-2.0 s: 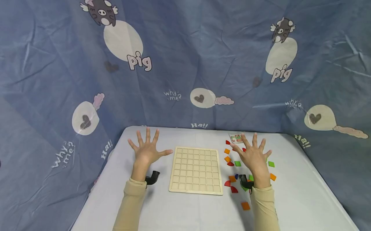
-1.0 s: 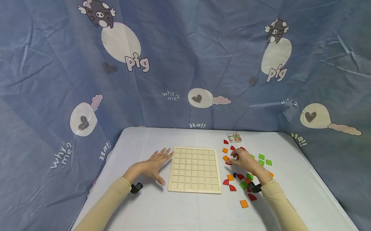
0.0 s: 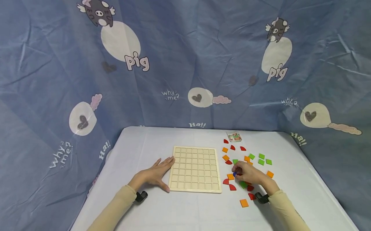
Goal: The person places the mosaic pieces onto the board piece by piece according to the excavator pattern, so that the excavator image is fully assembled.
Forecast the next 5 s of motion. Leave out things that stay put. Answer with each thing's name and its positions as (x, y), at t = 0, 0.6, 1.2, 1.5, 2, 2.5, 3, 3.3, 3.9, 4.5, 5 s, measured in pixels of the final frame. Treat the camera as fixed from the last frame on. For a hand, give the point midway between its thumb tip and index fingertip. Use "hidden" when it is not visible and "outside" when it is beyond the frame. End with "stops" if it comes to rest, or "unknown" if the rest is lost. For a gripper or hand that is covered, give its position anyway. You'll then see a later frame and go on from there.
blue semicircle mosaic piece: (235, 174) (234, 172) (233, 170) (234, 170) (233, 169) (230, 167) (217, 159) stops
right hand: (230, 175) (229, 171) (228, 171) (226, 172) (228, 171) (225, 168) (212, 161) (211, 161) (210, 161) (221, 155) (222, 158)

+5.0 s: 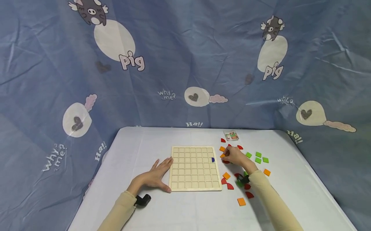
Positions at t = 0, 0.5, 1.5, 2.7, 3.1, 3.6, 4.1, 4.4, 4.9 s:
orange square mosaic piece: (223, 156) (220, 155) (214, 165) stops
right hand: (219, 157) (215, 157) (209, 166) (209, 166) (209, 166) (210, 166) (233, 154) (243, 155) (244, 156)

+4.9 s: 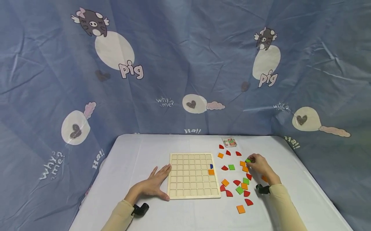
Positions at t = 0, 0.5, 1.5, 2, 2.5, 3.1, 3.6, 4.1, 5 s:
green square mosaic piece: (248, 160) (248, 161) (207, 164) (205, 166) stops
right hand: (243, 162) (243, 163) (203, 165) (200, 167) (200, 167) (216, 161) (248, 160) (251, 162) (252, 163)

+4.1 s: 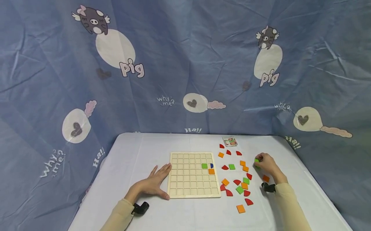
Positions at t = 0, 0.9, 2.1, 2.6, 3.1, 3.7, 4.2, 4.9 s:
green square mosaic piece: (257, 160) (257, 162) (205, 171) stops
green square mosaic piece: (258, 168) (258, 168) (258, 168) (258, 168) (258, 168) (260, 167) (261, 166) (235, 163)
right hand: (252, 162) (253, 163) (201, 171) (200, 172) (216, 166) (254, 167) (257, 168) (230, 164)

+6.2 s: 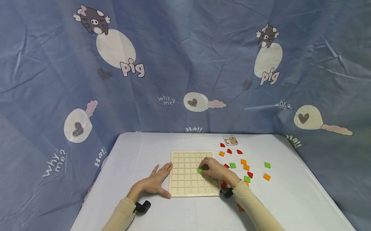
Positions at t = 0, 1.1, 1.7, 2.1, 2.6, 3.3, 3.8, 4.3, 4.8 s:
green square mosaic piece: (232, 165) (232, 165) (233, 165) (231, 163) (208, 166) (194, 170) stops
right hand: (196, 171) (226, 163) (228, 166) (226, 164) (204, 167) (189, 171) (189, 170) (196, 170) (196, 170)

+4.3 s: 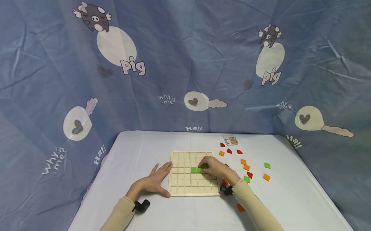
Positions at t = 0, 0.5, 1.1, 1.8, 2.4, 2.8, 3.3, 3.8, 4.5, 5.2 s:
green square mosaic piece: (247, 179) (247, 179) (247, 179) (247, 179) (245, 178) (230, 168) (201, 164) (193, 164) stops
right hand: (196, 170) (196, 170) (228, 170) (243, 180) (240, 179) (226, 170) (197, 165) (188, 165) stops

